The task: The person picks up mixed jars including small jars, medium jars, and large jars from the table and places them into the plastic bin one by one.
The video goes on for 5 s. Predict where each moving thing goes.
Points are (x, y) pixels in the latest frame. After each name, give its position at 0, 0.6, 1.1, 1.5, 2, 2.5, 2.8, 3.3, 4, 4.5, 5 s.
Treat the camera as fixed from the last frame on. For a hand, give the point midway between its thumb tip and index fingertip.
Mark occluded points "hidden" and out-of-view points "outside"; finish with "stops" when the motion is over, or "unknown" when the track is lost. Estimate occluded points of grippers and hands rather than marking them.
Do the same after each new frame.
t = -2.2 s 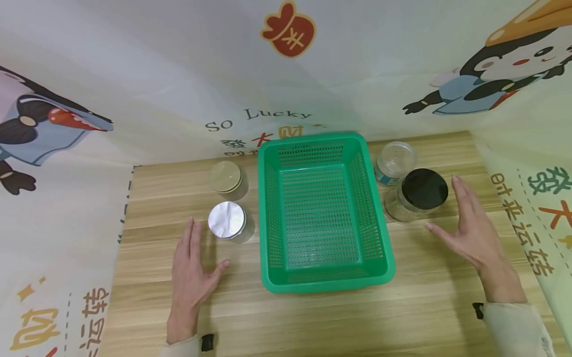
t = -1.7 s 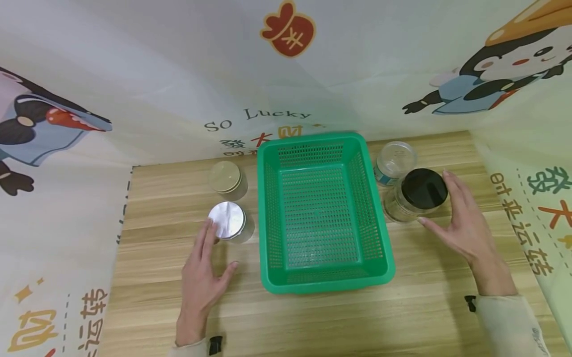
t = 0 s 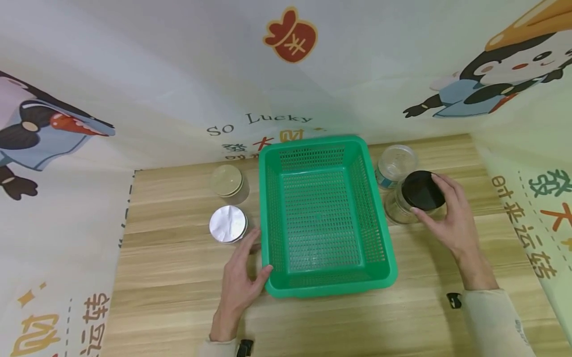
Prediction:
large clear jar with black lid: (416, 197) (416, 194) (425, 192) (428, 189) (426, 187) (419, 185) (409, 183) (396, 178) (379, 177) (370, 175) (362, 174)
right hand: (405, 191) (405, 189) (413, 187) (415, 183) (414, 183) (409, 182) (399, 180) (386, 177) (370, 175) (361, 173) (354, 173)

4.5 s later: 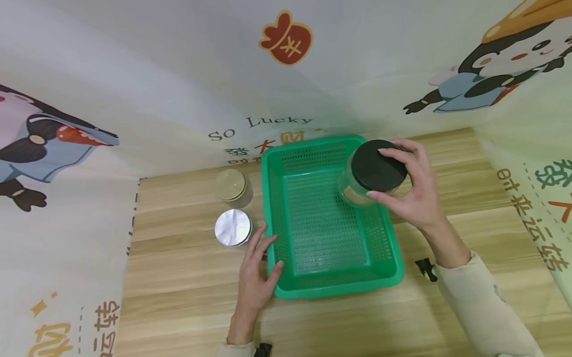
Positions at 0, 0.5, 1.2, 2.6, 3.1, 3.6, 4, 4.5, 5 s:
large clear jar with black lid: (372, 173) (364, 172) (350, 171) (335, 165) (327, 167) (322, 166) (315, 169) (309, 176) (301, 179)
right hand: (362, 171) (355, 172) (339, 173) (322, 164) (314, 166) (309, 166) (305, 169) (299, 176) (293, 179)

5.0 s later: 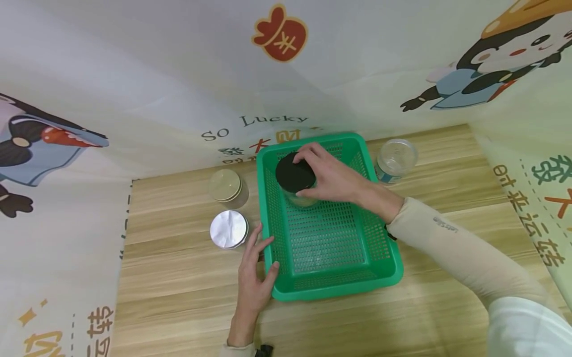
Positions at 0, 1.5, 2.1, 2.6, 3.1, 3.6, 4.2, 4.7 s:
right hand: (289, 179) (294, 191) (294, 193) (291, 186) (293, 178) (308, 172) (320, 167) (328, 163)

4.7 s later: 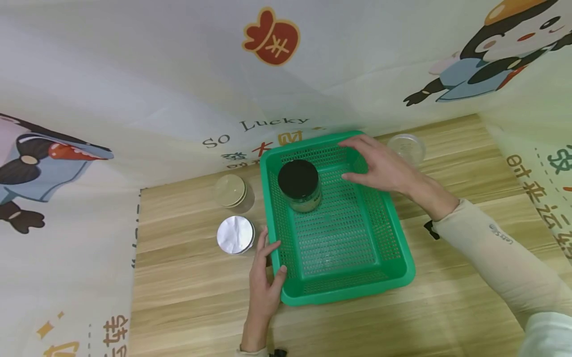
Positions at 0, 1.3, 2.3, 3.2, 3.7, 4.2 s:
right hand: (331, 163) (361, 154) (378, 149) (386, 152) stops

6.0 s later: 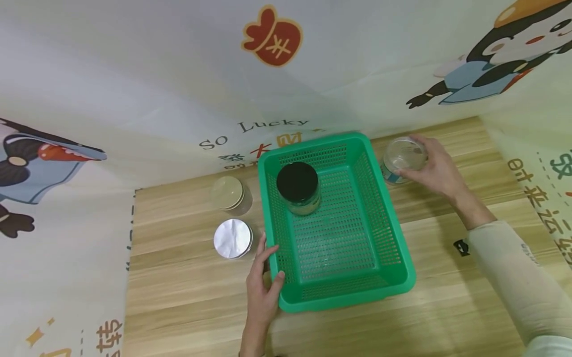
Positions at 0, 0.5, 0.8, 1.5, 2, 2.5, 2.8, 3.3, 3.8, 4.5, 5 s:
clear-lidded jar with blue label: (403, 160) (405, 158) (409, 155) (420, 155) (422, 155) (421, 155) (420, 155) (418, 154) (411, 155) (399, 156) (392, 158)
right hand: (390, 157) (391, 157) (393, 154) (404, 154) (405, 155) (404, 156) (404, 156) (402, 156) (397, 156) (384, 157) (376, 159)

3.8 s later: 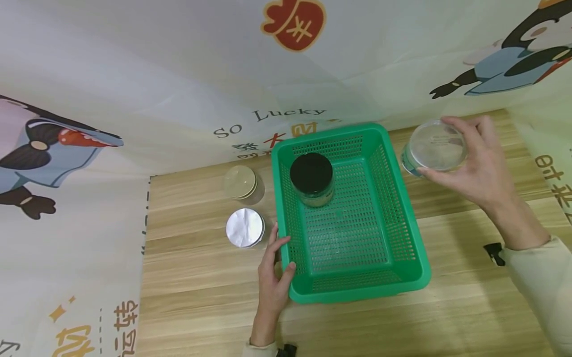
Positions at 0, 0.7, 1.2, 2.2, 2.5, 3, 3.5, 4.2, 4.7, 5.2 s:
clear-lidded jar with blue label: (433, 149) (420, 150) (412, 152) (383, 161) (377, 164) (370, 169) (365, 174) (360, 175) (357, 178) (356, 180)
right hand: (416, 150) (402, 150) (394, 153) (369, 162) (362, 161) (355, 167) (351, 172) (348, 173) (344, 178) (343, 179)

